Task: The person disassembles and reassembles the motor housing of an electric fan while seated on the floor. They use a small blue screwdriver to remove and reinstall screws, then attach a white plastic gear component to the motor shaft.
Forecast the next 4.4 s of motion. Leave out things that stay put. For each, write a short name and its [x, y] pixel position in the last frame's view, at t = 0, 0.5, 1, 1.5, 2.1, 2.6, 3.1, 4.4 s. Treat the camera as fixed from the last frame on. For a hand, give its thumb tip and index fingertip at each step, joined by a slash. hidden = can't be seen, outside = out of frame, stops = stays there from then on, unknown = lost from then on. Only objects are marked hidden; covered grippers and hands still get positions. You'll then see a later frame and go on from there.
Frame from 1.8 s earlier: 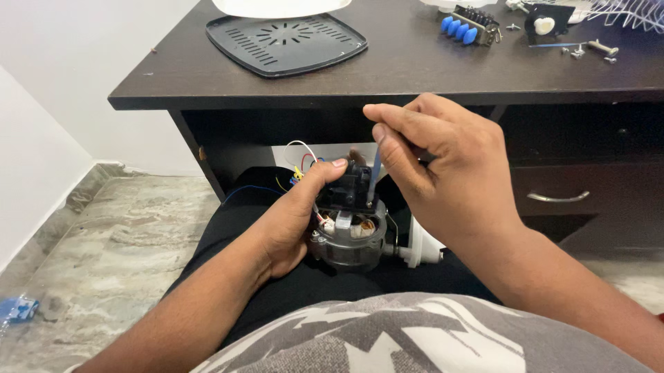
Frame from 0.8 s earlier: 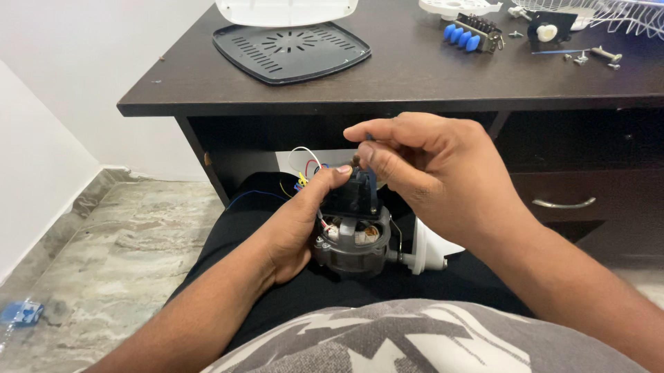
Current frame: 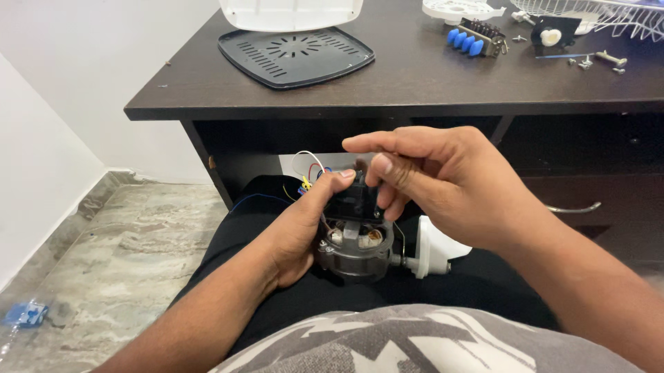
fan motor assembly with white bracket: [357, 234] [358, 235] [356, 235] [356, 236] [360, 237] [371, 227] [363, 230] [360, 239]
small blue screwdriver: [378, 189] [380, 182] [378, 180] [373, 160] [380, 170] [416, 164] [411, 177] [383, 179]
left hand: [347, 172]/[373, 195] [351, 174]/[377, 195] [349, 177]/[375, 195] [349, 176]/[374, 198] [369, 198]/[381, 204] [408, 248]/[394, 228] [387, 231]/[382, 218] [335, 183]/[345, 199]
right hand: [370, 164]/[347, 150] [367, 158]/[353, 139] [374, 166]/[357, 135] [364, 169]/[359, 143] [379, 178]/[363, 151] [410, 187]/[411, 170] [397, 194]/[357, 166] [359, 194]/[398, 202]

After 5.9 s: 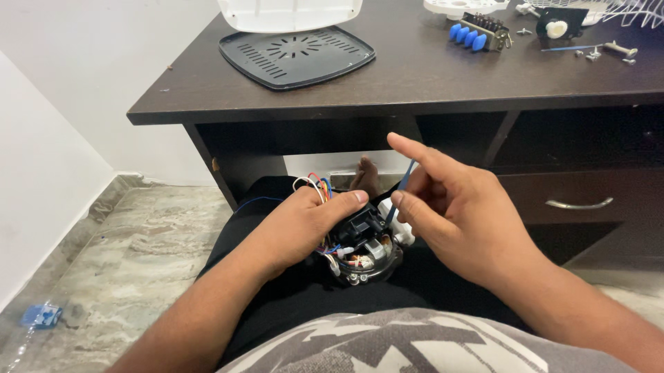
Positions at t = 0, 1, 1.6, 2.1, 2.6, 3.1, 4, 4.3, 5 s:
small blue screwdriver: [400, 191] [383, 203] [370, 189] [374, 189] [386, 183] [388, 214] [392, 187] [384, 187] [399, 186]
right hand: [398, 204]/[390, 135] [380, 187]/[353, 169] [371, 200]/[367, 199] [370, 201]/[375, 201] [375, 194]/[397, 201] [387, 196]/[382, 201] [377, 199]/[390, 213] [377, 202]/[377, 186] [386, 191]/[386, 147]

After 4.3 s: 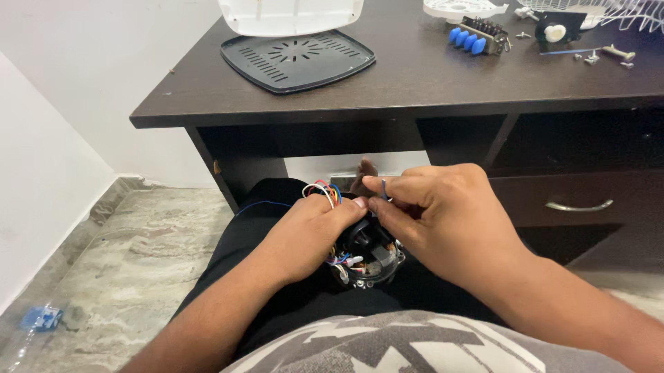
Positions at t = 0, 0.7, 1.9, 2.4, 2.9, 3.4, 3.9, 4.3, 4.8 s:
fan motor assembly with white bracket: [368, 250] [368, 248] [368, 249] [369, 250] [378, 253] [379, 260] [375, 252] [372, 248] [372, 245]
small blue screwdriver: [384, 190] [399, 189] [387, 190] [405, 191] [403, 222] [402, 248] [398, 218] [394, 190] [397, 193]
left hand: [362, 201]/[360, 234] [359, 202]/[349, 238] [360, 203]/[348, 242] [364, 204]/[352, 243] [380, 218]/[350, 256] [385, 227]/[351, 261] [369, 210]/[351, 252] [335, 208]/[364, 215] [291, 196]/[240, 194]
right hand: [377, 205]/[377, 189] [386, 194]/[386, 150] [387, 208]/[370, 191] [383, 206]/[397, 192] [427, 246]/[436, 246] [412, 244]/[413, 250] [441, 239]/[411, 237] [359, 290]/[367, 226] [365, 279]/[371, 219]

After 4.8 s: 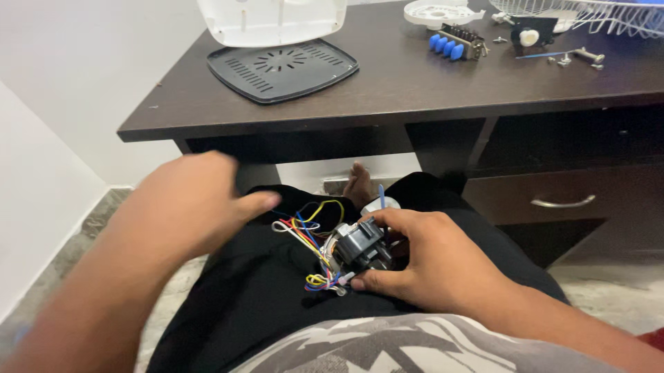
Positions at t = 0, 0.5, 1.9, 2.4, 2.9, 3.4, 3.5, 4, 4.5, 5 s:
fan motor assembly with white bracket: [359, 251] [370, 250] [320, 269] [300, 259] [304, 260] stops
small blue screwdriver: [382, 199] [394, 201] [403, 207] [354, 249] [343, 243] stops
left hand: [278, 205]/[228, 204] [366, 178]/[385, 234] [301, 209]/[319, 224] [260, 202]/[277, 218] [272, 203]/[285, 222] [273, 205]/[281, 221] [275, 205]/[278, 226] stops
right hand: [352, 286]/[358, 225] [373, 285]/[362, 229] [406, 225]/[406, 218] [359, 256]/[355, 253] [352, 257]/[352, 239] [365, 265]/[375, 253] [362, 266]/[376, 255] [359, 249]/[369, 277] [351, 263]/[380, 276] [354, 254]/[368, 272]

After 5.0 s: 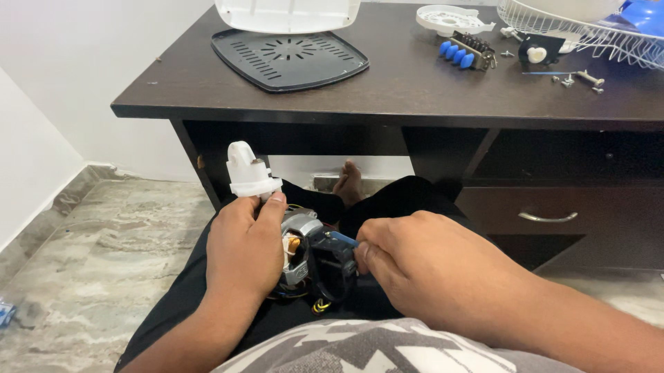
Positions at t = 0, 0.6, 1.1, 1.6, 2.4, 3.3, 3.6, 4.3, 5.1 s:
left hand: [278, 195]/[279, 221] [278, 194]/[279, 217] [274, 198]/[271, 217] [284, 204]/[274, 209] [291, 206]/[282, 209] [295, 202]/[284, 211] [310, 206]/[286, 213] [314, 216]/[284, 204] [319, 223]/[292, 204]
right hand: [362, 252]/[373, 272] [362, 257]/[384, 277] [345, 241]/[360, 264] [348, 245]/[369, 279] [357, 255]/[359, 268] [395, 265]/[370, 252] [372, 267]/[362, 243] [350, 240]/[364, 268] [365, 248]/[376, 264]

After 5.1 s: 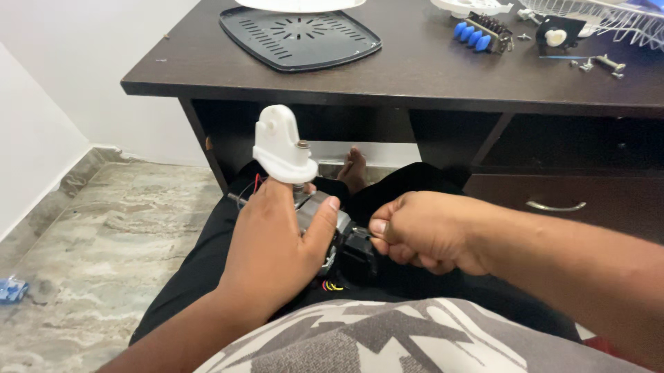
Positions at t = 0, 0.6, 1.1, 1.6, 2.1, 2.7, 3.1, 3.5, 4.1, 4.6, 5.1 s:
fan motor assembly with white bracket: [328, 236] [327, 236] [321, 226] [327, 226] [329, 227] [330, 228] [329, 226] [325, 225] [309, 213] [355, 257] [366, 261]
small blue screwdriver: [364, 232] [375, 226] [489, 63] [462, 69] stops
left hand: [333, 205]/[305, 187] [319, 189]/[305, 186] [300, 171]/[312, 185] [303, 170]/[312, 191] [301, 170]/[308, 190] [302, 170]/[304, 191] [299, 169]/[308, 192] [292, 165]/[312, 187] [278, 154]/[297, 165] [349, 189]/[370, 209] [356, 222]/[381, 214]
right hand: [378, 233]/[390, 249] [379, 222]/[390, 253] [489, 66]/[492, 54] [525, 61]/[533, 47] [585, 68]/[597, 63] [573, 71]/[582, 60] [570, 66]/[578, 64] [581, 66]/[587, 63] [569, 68]/[572, 65] [587, 101]/[572, 90] [578, 102]/[575, 93]

